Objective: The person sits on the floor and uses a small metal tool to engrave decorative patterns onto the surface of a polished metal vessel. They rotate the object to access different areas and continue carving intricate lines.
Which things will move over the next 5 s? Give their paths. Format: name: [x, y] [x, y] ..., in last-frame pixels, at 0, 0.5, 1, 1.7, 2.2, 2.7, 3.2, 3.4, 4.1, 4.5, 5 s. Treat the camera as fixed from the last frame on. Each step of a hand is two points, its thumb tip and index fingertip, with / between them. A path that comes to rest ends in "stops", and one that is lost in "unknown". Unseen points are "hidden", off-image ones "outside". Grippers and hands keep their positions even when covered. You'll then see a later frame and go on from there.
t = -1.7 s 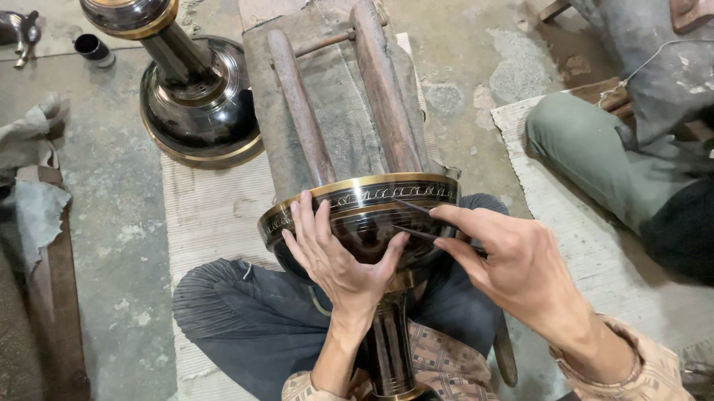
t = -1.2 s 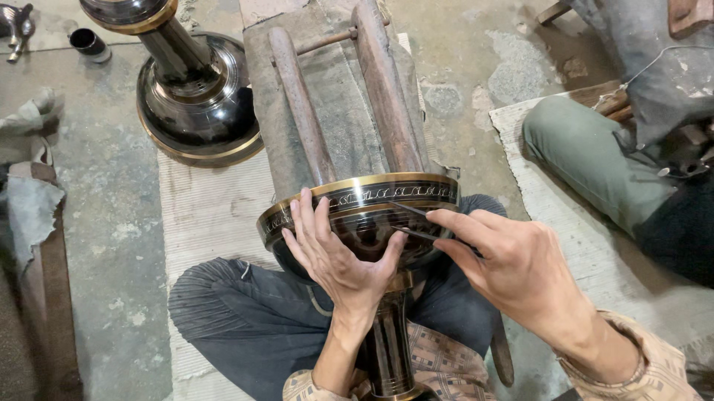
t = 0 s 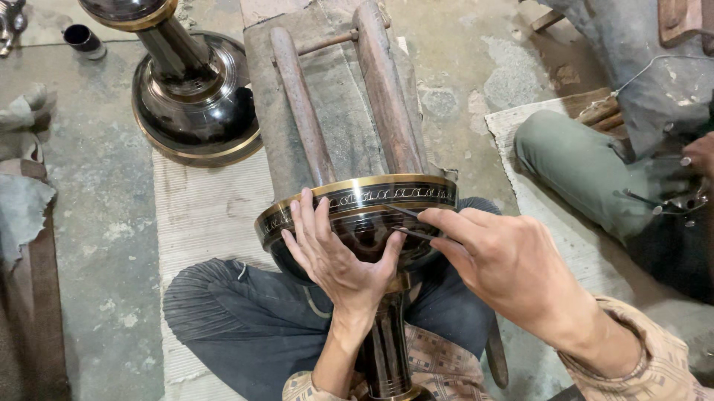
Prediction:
black and brass vase: [369, 256] [368, 257] [369, 257] [357, 262] [356, 263] [362, 263] [365, 263] [365, 262] [372, 261] stops
metal divider compass: [424, 226] [423, 226] [420, 226] [386, 246] [386, 248] [393, 253] [405, 255] [401, 257] [413, 247] [434, 258] [433, 259]
left hand: [401, 230]/[321, 199] [401, 231]/[321, 199] [400, 231]/[321, 199] [336, 217]/[300, 185] [338, 217]/[302, 187] [338, 217]/[301, 188] [338, 218]/[301, 189] [337, 218]/[302, 190] [344, 225]/[298, 188] [403, 274]/[340, 207] [401, 266]/[333, 207]
right hand: [436, 247]/[428, 215] [437, 248]/[428, 213] [433, 246]/[426, 211] [397, 280]/[384, 237] [396, 286]/[382, 239] [420, 299]/[388, 248] [443, 285]/[420, 251] [410, 286]/[411, 232] [432, 274]/[416, 228] [435, 283]/[434, 238] [430, 285]/[429, 238]

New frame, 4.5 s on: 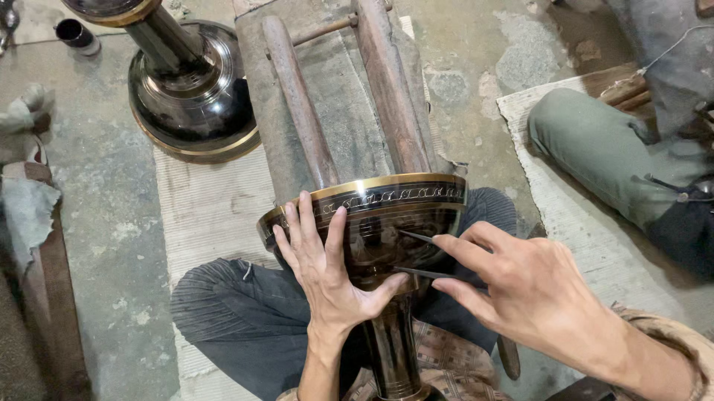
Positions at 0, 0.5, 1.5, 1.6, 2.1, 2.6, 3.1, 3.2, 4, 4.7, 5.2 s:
metal divider compass: [440, 260] [437, 262] [424, 262] [423, 261] hidden hidden hidden hidden [469, 173] [462, 218] [452, 226]
left hand: [406, 274]/[338, 208] [404, 266]/[331, 207] [399, 272]/[344, 201] [399, 271]/[344, 201] [401, 273]/[369, 211] [401, 273]/[385, 222] [401, 272]/[386, 223] [400, 273]/[383, 224] [395, 320]/[315, 283] [417, 260]/[414, 229] [419, 261]/[416, 225]
right hand: [440, 287]/[439, 238] [435, 289]/[434, 239] [427, 293]/[425, 245] [426, 291]/[423, 244] [453, 254]/[437, 239] [428, 234]/[434, 230] [418, 235]/[417, 225] [423, 224]/[423, 216] [448, 187]/[462, 178] [463, 240]/[464, 192] [457, 250]/[449, 203]

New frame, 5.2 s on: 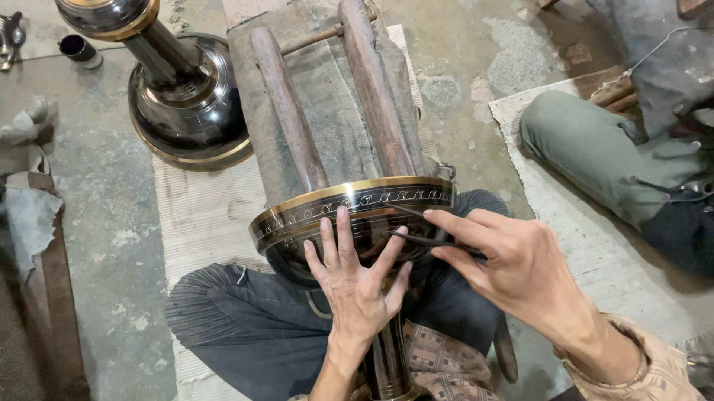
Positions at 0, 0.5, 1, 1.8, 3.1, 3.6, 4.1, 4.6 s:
black and brass vase: [364, 262] [364, 262] [362, 262] [362, 263] [348, 268] [349, 265] [354, 264] [355, 261]
metal divider compass: [433, 231] [428, 231] [425, 231] [383, 234] [376, 251] [378, 255] [396, 255] [398, 252]
left hand: [408, 266]/[403, 230] [408, 266]/[404, 230] [409, 266]/[403, 230] [364, 254]/[329, 230] [317, 231]/[275, 195] stops
right hand: [439, 254]/[429, 208] [438, 256]/[427, 212] [438, 257]/[423, 213] [446, 276]/[397, 222] [388, 289]/[371, 251] [401, 308]/[368, 252] [436, 290]/[403, 252] [446, 286]/[406, 231]

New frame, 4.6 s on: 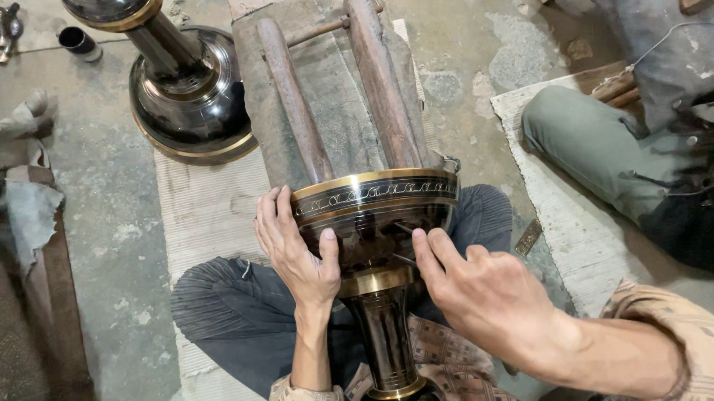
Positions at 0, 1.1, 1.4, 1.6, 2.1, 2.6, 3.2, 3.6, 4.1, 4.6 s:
metal divider compass: [411, 247] [438, 230] [445, 226] [496, 181] [467, 172] [470, 206] [434, 225] [426, 225] [417, 225] [410, 226]
left hand: [332, 227]/[284, 188] [329, 224]/[281, 185] [352, 261]/[283, 230] [382, 306]/[299, 280] [377, 328]/[346, 289] [390, 300]/[337, 274] [413, 268]/[400, 229] stops
right hand: [458, 281]/[418, 226] [428, 223]/[430, 216] [461, 250]/[431, 197] [461, 207]/[472, 183] [435, 197]/[456, 176] [467, 232]/[458, 191] [441, 248]/[430, 208] [439, 249]/[424, 209] [435, 253]/[417, 214] [432, 253]/[413, 219]

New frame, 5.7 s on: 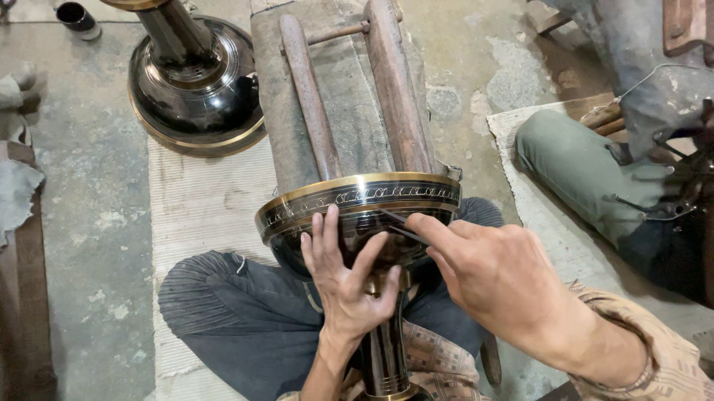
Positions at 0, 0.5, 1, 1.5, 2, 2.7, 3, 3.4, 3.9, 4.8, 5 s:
black and brass vase: [369, 258] [360, 258] [354, 260] [356, 260] [355, 260] [361, 257] [366, 255] [366, 253] [366, 250] [361, 250] [357, 248]
metal divider compass: [406, 227] [382, 234] [375, 234] [380, 243] [376, 236] [394, 249] [399, 245] hidden hidden [470, 188] [461, 172]
left hand: [396, 270]/[384, 235] [326, 242]/[293, 188] [319, 242]/[288, 194] [329, 247]/[294, 192] [328, 248]/[298, 192] [328, 249]/[297, 191] [328, 249]/[297, 190] [330, 247]/[297, 188] [326, 247]/[295, 187] [379, 323]/[311, 279] [375, 318]/[318, 279]
right hand: [436, 250]/[416, 213] [406, 272]/[387, 232] [390, 274]/[385, 235] [417, 290]/[375, 234] [388, 280]/[370, 230] [409, 278]/[404, 234] [440, 278]/[415, 229] [443, 237]/[411, 210] [421, 222]/[426, 220] [444, 214]/[459, 198] [436, 204]/[449, 185]

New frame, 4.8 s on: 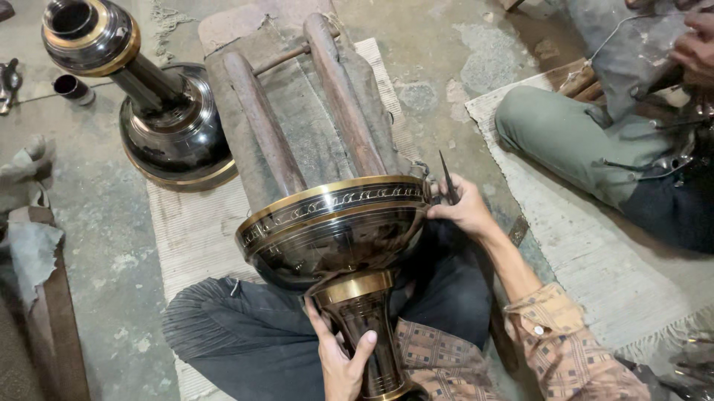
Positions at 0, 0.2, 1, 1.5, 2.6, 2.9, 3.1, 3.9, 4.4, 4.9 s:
black and brass vase: [347, 262] [341, 261] [346, 263] [346, 263] [345, 262] [344, 262] [344, 262] [333, 269] [333, 266] [337, 264]
metal divider compass: [448, 182] [433, 168] [424, 221] [414, 222] [408, 223] [407, 223] [404, 222] [351, 242] [363, 244] [376, 249]
left hand: [369, 331]/[304, 296] [366, 326]/[311, 295] [388, 259]/[385, 228] [390, 261]/[386, 228] [390, 261]/[386, 228] [391, 260]/[385, 229] [387, 265]/[383, 233] [320, 254]/[267, 214] stops
right hand: [426, 212]/[439, 193] [414, 204]/[424, 183] [428, 246]/[421, 202] [424, 243]/[406, 201] [422, 244]/[403, 203] [420, 243]/[400, 201] [418, 241]/[396, 202] [387, 272]/[361, 235] [393, 290]/[365, 240] [383, 295]/[372, 248]

